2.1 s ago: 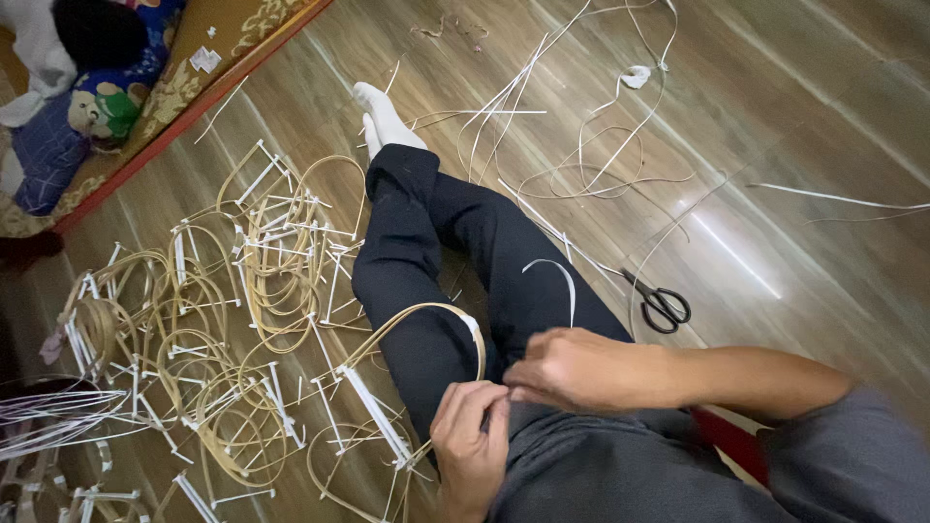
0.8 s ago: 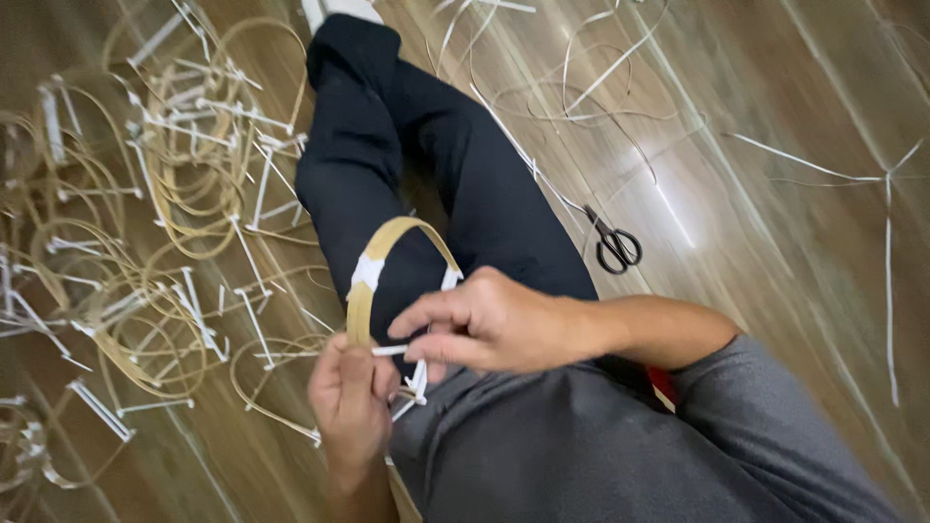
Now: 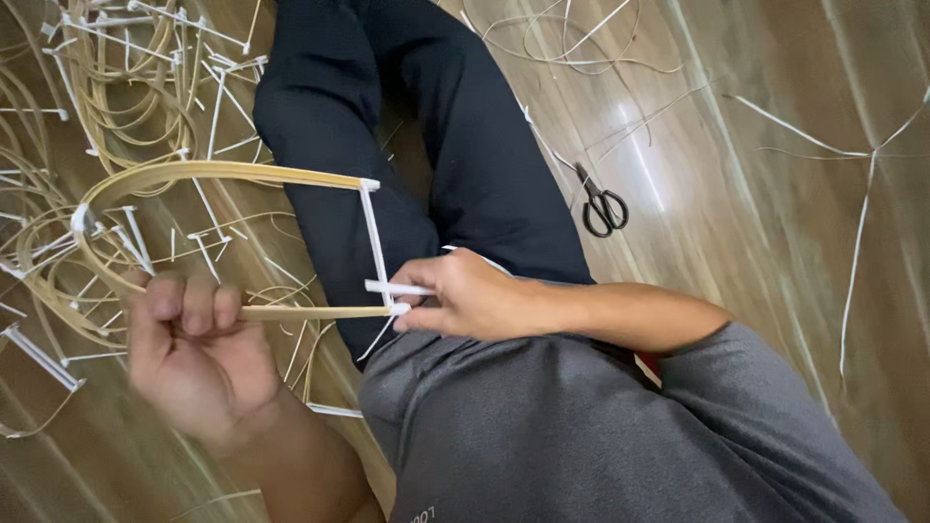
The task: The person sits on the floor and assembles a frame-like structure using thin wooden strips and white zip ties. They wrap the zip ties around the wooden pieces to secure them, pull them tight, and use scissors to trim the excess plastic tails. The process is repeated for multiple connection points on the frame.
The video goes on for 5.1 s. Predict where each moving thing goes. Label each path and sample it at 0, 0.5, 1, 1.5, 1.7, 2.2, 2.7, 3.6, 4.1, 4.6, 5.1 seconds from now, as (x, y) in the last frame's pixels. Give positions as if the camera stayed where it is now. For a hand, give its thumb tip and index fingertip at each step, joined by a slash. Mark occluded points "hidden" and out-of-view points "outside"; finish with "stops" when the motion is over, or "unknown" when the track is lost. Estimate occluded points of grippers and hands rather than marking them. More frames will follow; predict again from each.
arched wooden frame with white crossbar: (218, 240) (233, 240) (214, 244) (353, 247) (365, 248) (377, 245) (387, 251) (391, 263) (404, 265) (403, 266) (388, 267)
white plastic binding strip: (414, 289) (420, 292) (408, 304) (411, 388) (393, 336) (431, 302) (450, 294) (449, 316) (453, 316) (454, 317) (430, 312)
left hand: (130, 299)/(141, 287) (145, 308)/(164, 299) (130, 346)/(172, 335) (348, 332)/(353, 333) (357, 330)/(366, 329) (367, 318)/(376, 331) (361, 332)/(380, 336) (375, 333)/(387, 340) (382, 333)/(392, 342) (372, 337)/(392, 342) (349, 336)/(374, 348)
right hand: (400, 331)/(389, 301) (396, 325)/(399, 298) (407, 347)/(399, 302) (443, 374)/(420, 350) (432, 342)/(429, 315) (425, 334)/(433, 292) (438, 333)/(442, 294) (456, 334)/(453, 300) (454, 335)/(456, 297) (454, 341)/(451, 297) (457, 323)/(442, 283)

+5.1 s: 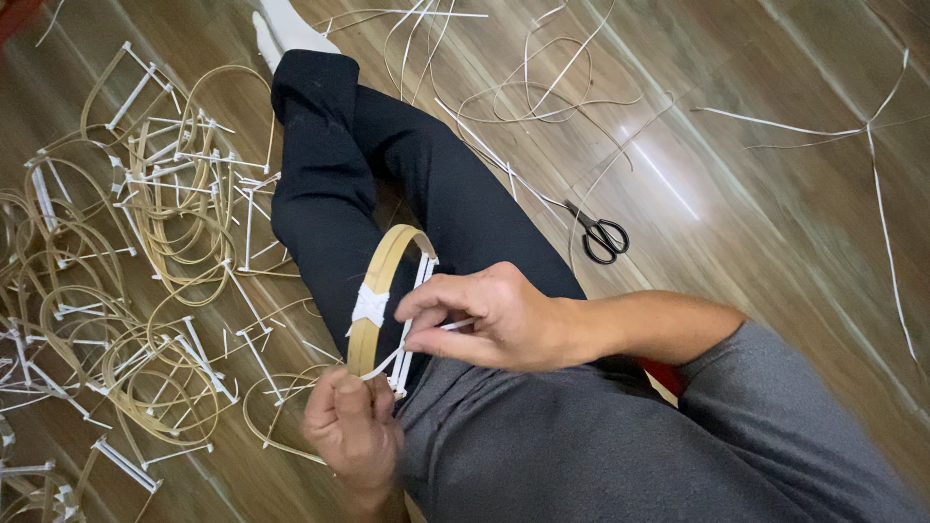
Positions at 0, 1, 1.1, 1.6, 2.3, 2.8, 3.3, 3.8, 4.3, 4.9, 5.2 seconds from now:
arched wooden frame with white crossbar: (375, 314) (443, 328) (439, 334) (414, 315) (396, 270) (339, 287) (239, 305) (344, 303) (457, 316) (346, 287) (320, 283)
white plastic binding strip: (407, 346) (360, 367) (354, 375) (338, 370) (275, 423) (359, 384) (358, 338) (358, 372) (360, 361) (286, 377) (340, 476)
left hand: (348, 379)/(372, 388) (396, 386)/(409, 404) (388, 385)/(404, 404) (375, 389)/(399, 380) (388, 373)/(373, 360) (318, 351)/(338, 355) (243, 377)/(263, 385) (339, 375)/(354, 384) (401, 385)/(420, 389) (347, 357)/(362, 351) (330, 341)/(339, 339)
right hand: (417, 348)/(401, 316) (353, 360)/(330, 351) (354, 368)/(328, 356) (339, 367)/(304, 354) (379, 434)/(339, 416) (401, 353)/(388, 346) (448, 383)/(427, 367) (372, 396)/(360, 354) (336, 349)/(326, 344) (398, 370)/(372, 320) (399, 434)/(350, 418)

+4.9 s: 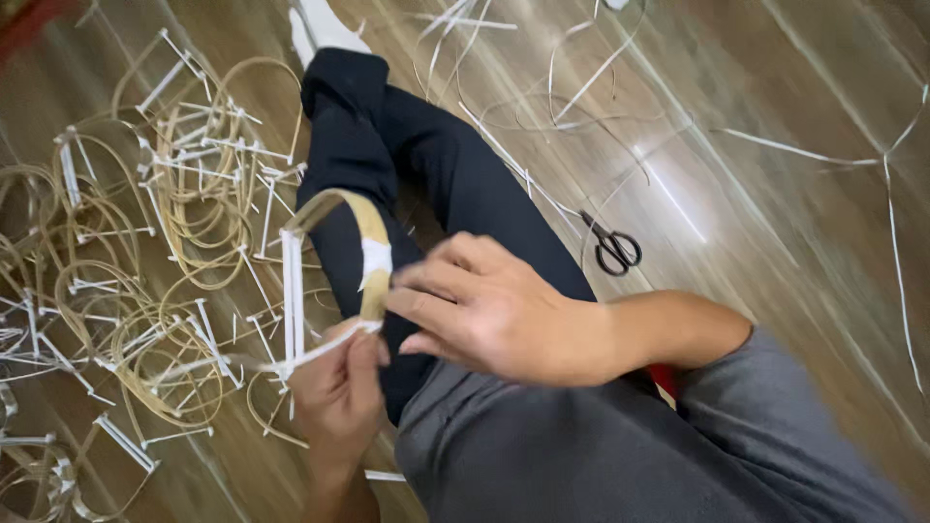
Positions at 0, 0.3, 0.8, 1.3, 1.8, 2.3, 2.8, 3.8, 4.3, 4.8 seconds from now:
arched wooden frame with white crossbar: (363, 276) (338, 270) (301, 276) (338, 288) (449, 302) (365, 232) (335, 268) (445, 300) (360, 279) (342, 276)
white plastic binding strip: (298, 359) (347, 457) (369, 321) (352, 355) (361, 353) (302, 396) (388, 317) (384, 350) (310, 359) (374, 342)
left hand: (359, 344)/(374, 340) (344, 327)/(352, 326) (290, 328)/(307, 356) (333, 352)/(347, 367) (400, 365)/(424, 362) (402, 339)/(392, 322) (331, 337)/(343, 344) (400, 378)/(411, 378) (360, 348)/(372, 339) (337, 354)/(351, 342)
right hand: (413, 356)/(393, 304) (411, 418)/(365, 398) (413, 387)/(403, 371) (375, 378)/(367, 345) (336, 344)/(323, 336) (411, 371)/(362, 344) (413, 344)/(393, 332) (373, 329)/(362, 329) (411, 335)/(391, 305) (412, 383)/(394, 373)

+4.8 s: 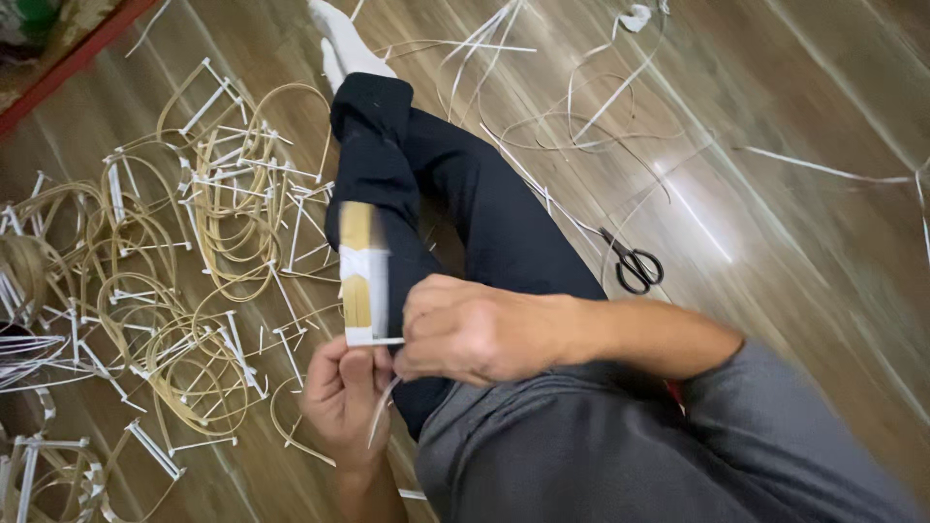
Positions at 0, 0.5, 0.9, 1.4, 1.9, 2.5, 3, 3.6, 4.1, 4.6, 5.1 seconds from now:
arched wooden frame with white crossbar: (359, 279) (356, 313) (360, 317) (335, 394) (372, 386) (387, 382) stops
white plastic binding strip: (387, 343) (373, 363) (370, 362) (305, 360) (464, 338) (411, 327) (413, 352) (408, 344) (423, 362) (418, 345) (413, 343)
left hand: (351, 353)/(365, 343) (334, 367)/(355, 372) (343, 373)/(352, 369) (263, 390)/(273, 379) (397, 330)/(387, 297) (396, 335)/(397, 325) (428, 388)/(414, 380) (415, 363)/(407, 355) (421, 362)/(409, 343) (421, 385)/(418, 364) (414, 372)/(408, 367)
right hand: (421, 384)/(404, 373) (414, 383)/(398, 378) (401, 366)/(388, 364) (466, 385)/(439, 360) (404, 318)/(371, 307) (420, 321)/(394, 312) (421, 321)/(395, 312) (421, 325)/(395, 314) (422, 330)/(395, 316) (421, 325)/(394, 312) (423, 329)/(397, 319)

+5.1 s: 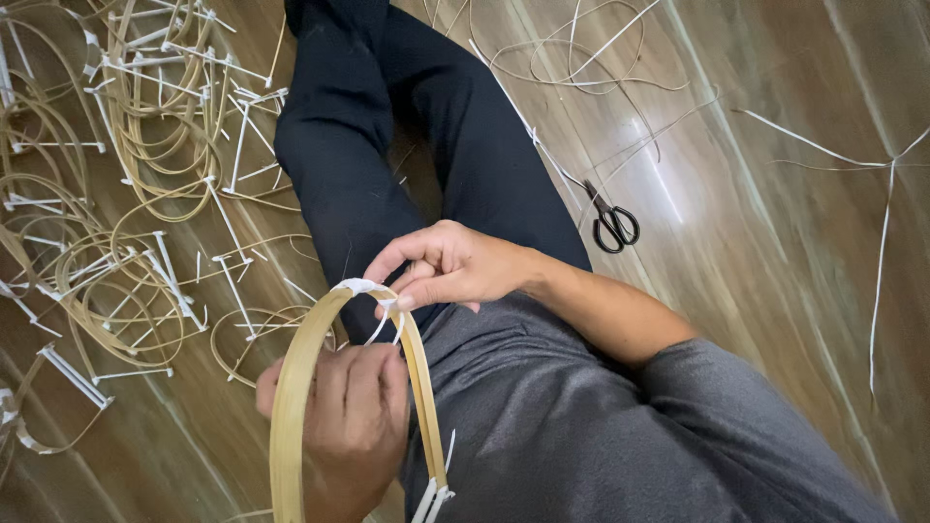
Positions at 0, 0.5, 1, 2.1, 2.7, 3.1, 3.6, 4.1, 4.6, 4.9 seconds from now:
arched wooden frame with white crossbar: (349, 366) (349, 369) (344, 372) (351, 370) (343, 374) (345, 374) (330, 374) (331, 367) (287, 367) (291, 355)
white plastic binding strip: (388, 320) (390, 316) (388, 323) (396, 316) (387, 330) (402, 323) (356, 311) (349, 308) (339, 342) (346, 311)
left hand: (388, 353)/(382, 349) (399, 341)/(386, 332) (404, 354)/(395, 344) (370, 304)/(348, 294) (367, 313)/(363, 304) (382, 309)/(356, 296) (246, 325)/(223, 320) (304, 333)/(330, 339) (315, 325)/(316, 325) (260, 307)/(252, 311)
right hand: (400, 304)/(368, 287) (402, 306)/(370, 287) (402, 307)/(363, 286) (399, 308)/(364, 276) (397, 312)/(354, 271) (397, 313)/(353, 272) (379, 310)/(340, 264) (374, 323)/(320, 276) (369, 323)/(319, 289) (349, 326)/(300, 283)

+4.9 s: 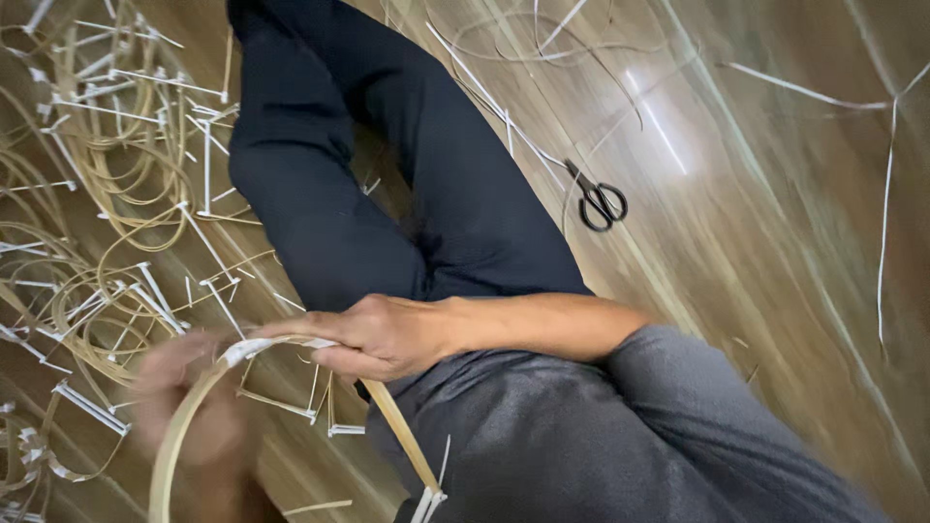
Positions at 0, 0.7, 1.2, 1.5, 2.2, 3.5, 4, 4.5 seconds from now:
arched wooden frame with white crossbar: (264, 400) (154, 413) (127, 432) (118, 453) (108, 461) (99, 477) (112, 438) (129, 421)
white plastic binding strip: (317, 343) (147, 400) (33, 439) (46, 457) (103, 435) hidden (139, 349) (180, 320)
black scissors: (596, 198) (596, 198) (592, 179) (592, 173) (614, 146) (433, 333) (357, 392) (291, 441)
left hand: (230, 349)/(224, 354) (115, 411)/(154, 407) (99, 423)/(135, 447) (97, 440)/(142, 450) (145, 411)/(160, 425) (130, 407)/(155, 422) (189, 353)/(201, 366) (232, 329)/(250, 342)
right hand: (324, 356)/(261, 324) (468, 122)/(454, 89) (587, 219)/(608, 189) (582, 192)/(618, 171) (594, 176)/(616, 181) (471, 350)/(463, 312) (405, 398)/(376, 363) (334, 436)/(321, 405)

